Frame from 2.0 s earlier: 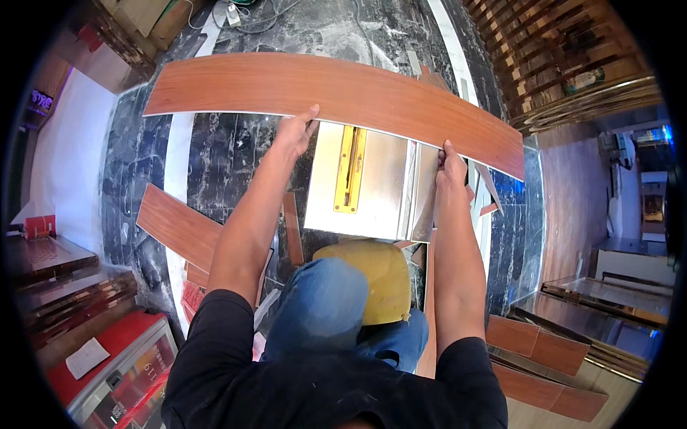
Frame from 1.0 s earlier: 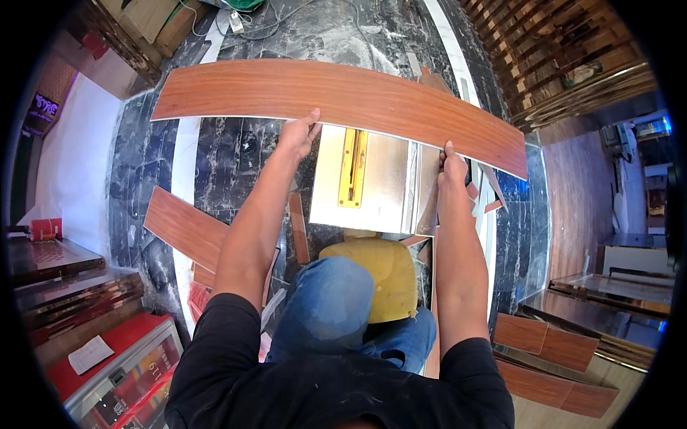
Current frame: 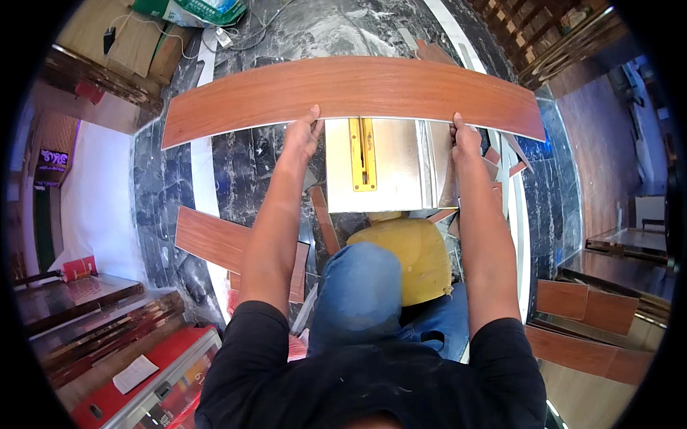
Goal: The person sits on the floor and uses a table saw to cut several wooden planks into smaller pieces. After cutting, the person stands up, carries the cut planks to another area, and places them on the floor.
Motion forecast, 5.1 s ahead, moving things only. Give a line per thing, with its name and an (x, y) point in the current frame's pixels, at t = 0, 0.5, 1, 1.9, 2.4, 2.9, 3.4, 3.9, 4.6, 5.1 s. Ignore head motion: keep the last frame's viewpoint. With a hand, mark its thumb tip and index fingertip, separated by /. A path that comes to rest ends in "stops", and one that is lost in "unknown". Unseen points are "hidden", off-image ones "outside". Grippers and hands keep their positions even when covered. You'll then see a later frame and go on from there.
long reddish wood plank: (352, 87) (361, 93) (358, 103) (347, 121) (350, 130) (355, 137) (353, 148) (345, 155) (283, 169) (233, 208)
medium reddish plank piece: hidden hidden hidden hidden hidden hidden (460, 144) (458, 147) (454, 155) (445, 184)
left hand: (318, 107)/(311, 103) (316, 115)/(311, 111) (316, 124)/(311, 120) (317, 141)/(313, 136) (317, 150)/(314, 145) (317, 160)/(315, 156) (317, 169)/(315, 165) (319, 175)/(316, 171) (320, 181)/(318, 176) (279, 230)/(279, 221)
right hand: (455, 113)/(454, 117) (456, 118)/(454, 124) (458, 124)/(455, 131) (460, 142)/(458, 145) (461, 149)/(459, 154) (462, 157)/(461, 165) (462, 166)/(461, 174) (464, 173)/(462, 180) (466, 179)/(465, 186) (480, 203)/(479, 196)

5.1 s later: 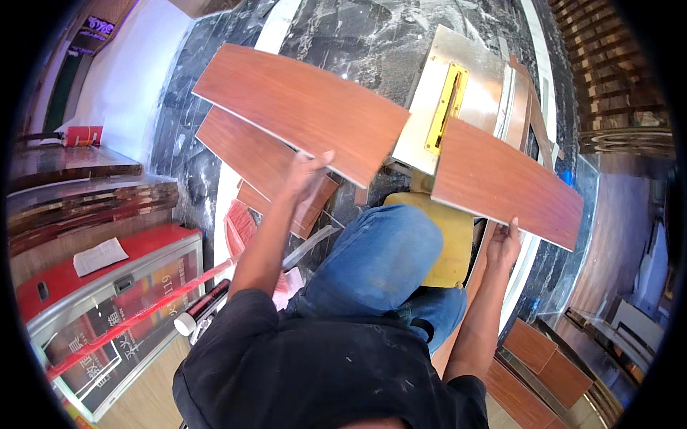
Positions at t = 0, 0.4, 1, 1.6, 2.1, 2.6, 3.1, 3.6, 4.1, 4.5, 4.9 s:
long reddish wood plank: (301, 107) (259, 162) (236, 145) hidden hidden (240, 159) (272, 169) (270, 162) stops
medium reddish plank piece: (507, 182) (571, 289) outside (520, 414) (525, 400) stops
long reddish wood plank: (459, 316) (459, 316) (459, 316) (459, 316) (463, 307) (468, 294) (482, 296) (594, 300) (396, 24) (394, 17) (402, 19)
red pencil: hidden hidden outside (486, 411) (473, 353) (483, 345) (474, 369) (534, 409) (627, 313) (538, 277) hidden
left hand: (330, 153)/(329, 145) (274, 193)/(271, 185) (281, 184)/(276, 169) (276, 238)/(271, 221) (279, 245)/(274, 235) (282, 244)/(277, 235) (293, 188)/(289, 183) (498, 286)/(509, 261) (448, 173)/(442, 131) (337, 12)/outside (324, 6)/outside
right hand: (517, 216)/(517, 210) (545, 307)/(552, 300) (495, 423)/(495, 417) (497, 410)/(498, 403) (466, 343)/(474, 344) (468, 340)/(475, 342) (463, 356)/(469, 360) (530, 386)/(522, 386) (601, 262)/(626, 245) (543, 248)/(536, 239) (564, 157)/(556, 153)

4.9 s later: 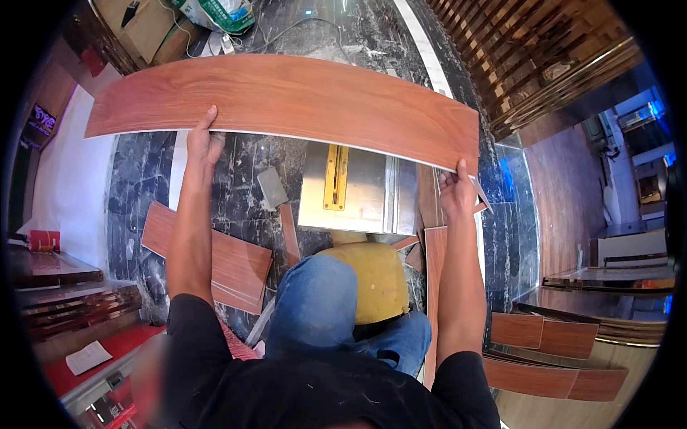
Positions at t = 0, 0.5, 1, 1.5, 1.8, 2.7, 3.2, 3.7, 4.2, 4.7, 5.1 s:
long reddish wood plank: (284, 97) (279, 108) (283, 110) (287, 110) (289, 110) (289, 112) (291, 114) (292, 118) (288, 123) (289, 130) (289, 136)
left hand: (215, 109)/(213, 100) (231, 120)/(229, 113) (232, 122)/(230, 116) (232, 122)/(231, 116) (232, 122)/(231, 117) (232, 123)/(231, 118) (231, 126)/(229, 120) (229, 131)/(227, 123) (227, 137)/(227, 129) (226, 145)/(224, 136) (225, 150)/(224, 143)
right hand: (465, 162)/(457, 161) (430, 142)/(427, 147) (428, 146)/(425, 150) (428, 149)/(426, 152) (428, 149)/(426, 152) (429, 152)/(427, 155) (428, 154)/(426, 156) (427, 157)/(427, 160) (428, 164)/(427, 166) (428, 171)/(426, 174) (428, 175)/(427, 178)

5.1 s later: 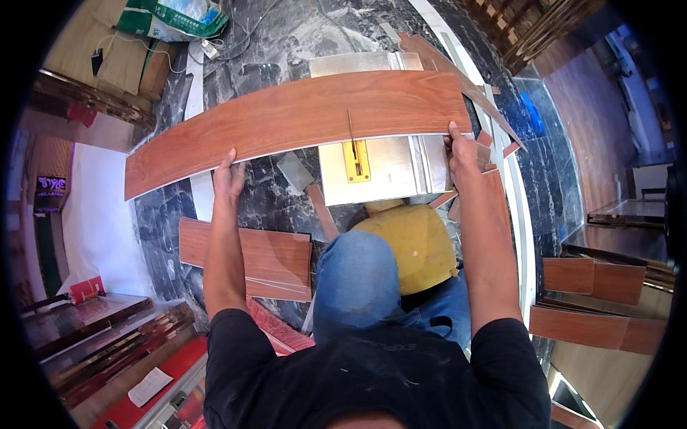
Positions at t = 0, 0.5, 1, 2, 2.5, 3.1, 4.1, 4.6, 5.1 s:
long reddish wood plank: (295, 116) (297, 120) (295, 130) (293, 145) (294, 149) (275, 158) (211, 184) (227, 181) (228, 183)
short reddish plank piece: hidden hidden hidden (410, 132) (413, 137) (413, 141) (443, 166) (564, 265) (557, 348)
left hand: (232, 150)/(230, 143) (232, 157)/(229, 149) (231, 165)/(229, 158) (233, 181)/(232, 174) (234, 186)/(231, 177) (234, 190)/(231, 180) (190, 198)/(190, 191) (217, 189)/(219, 190) (226, 208)/(225, 216)
right hand: (451, 122)/(450, 126) (452, 128)/(452, 132) (453, 136)/(454, 140) (458, 151)/(457, 156) (459, 156)/(458, 160) (460, 160)/(459, 166) (499, 188)/(497, 183) (584, 295)/(581, 294) (561, 358)/(560, 358)

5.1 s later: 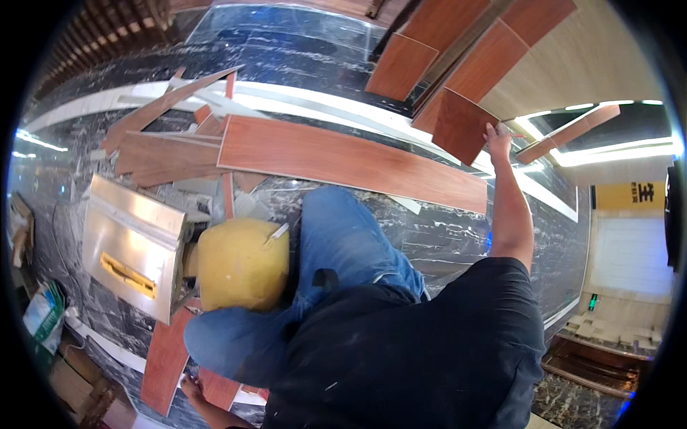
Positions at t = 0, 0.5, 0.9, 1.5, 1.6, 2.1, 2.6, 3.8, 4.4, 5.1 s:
short reddish plank piece: (464, 127) (453, 108) (449, 112) stops
long reddish wood plank: (360, 163) (360, 163) (341, 170) (341, 164) (343, 161) (101, 97) (99, 354) (104, 284) stops
red pencil: (514, 134) (490, 122) (397, 135) (403, 137) (410, 133) outside (115, 156) hidden hidden hidden
left hand: (183, 371)/(190, 375) (219, 404)/(223, 402) (280, 428)/(279, 425) (270, 394)/(273, 395) (251, 394)/(258, 397) (224, 307)/(185, 250) (109, 405)/(101, 397) (116, 339)/(112, 339) stops
right hand: (486, 122)/(486, 122) (471, 108)/(470, 105) (380, 150)/(384, 141) (386, 158)/(397, 155) (392, 154)/(401, 152) (238, 20)/(270, 25) (101, 203)/(93, 164) (123, 169)/(129, 166) stops

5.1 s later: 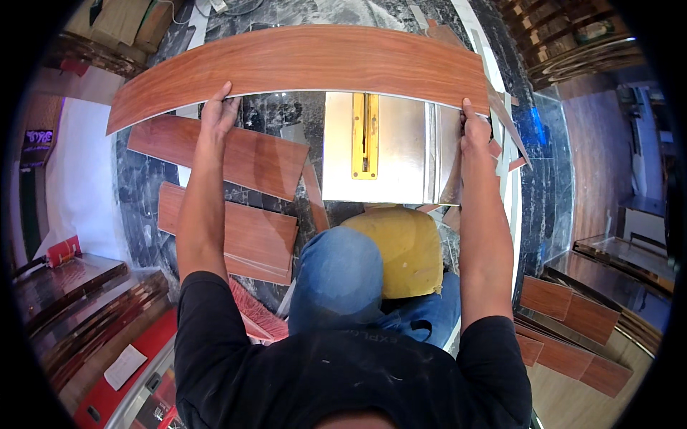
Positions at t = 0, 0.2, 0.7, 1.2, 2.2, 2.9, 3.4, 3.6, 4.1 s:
long reddish wood plank: (301, 59) (303, 59) (302, 63) (298, 71) (294, 89) (299, 98) (301, 106) (300, 111) (298, 119)
left hand: (229, 84)/(225, 77) (229, 85)/(226, 78) (227, 91)/(225, 82) (226, 98)/(223, 90) (224, 116)/(221, 107) (224, 127)/(222, 117) (222, 137)/(220, 127) (222, 141)/(220, 130) (221, 149)/(220, 138)
right hand: (465, 100)/(464, 104) (466, 100)/(465, 104) (466, 105)/(465, 108) (467, 113)/(465, 116) (467, 132)/(466, 134) (466, 142)/(464, 144) (465, 148)/(463, 149) (465, 151)/(464, 154) (465, 160)/(464, 163)

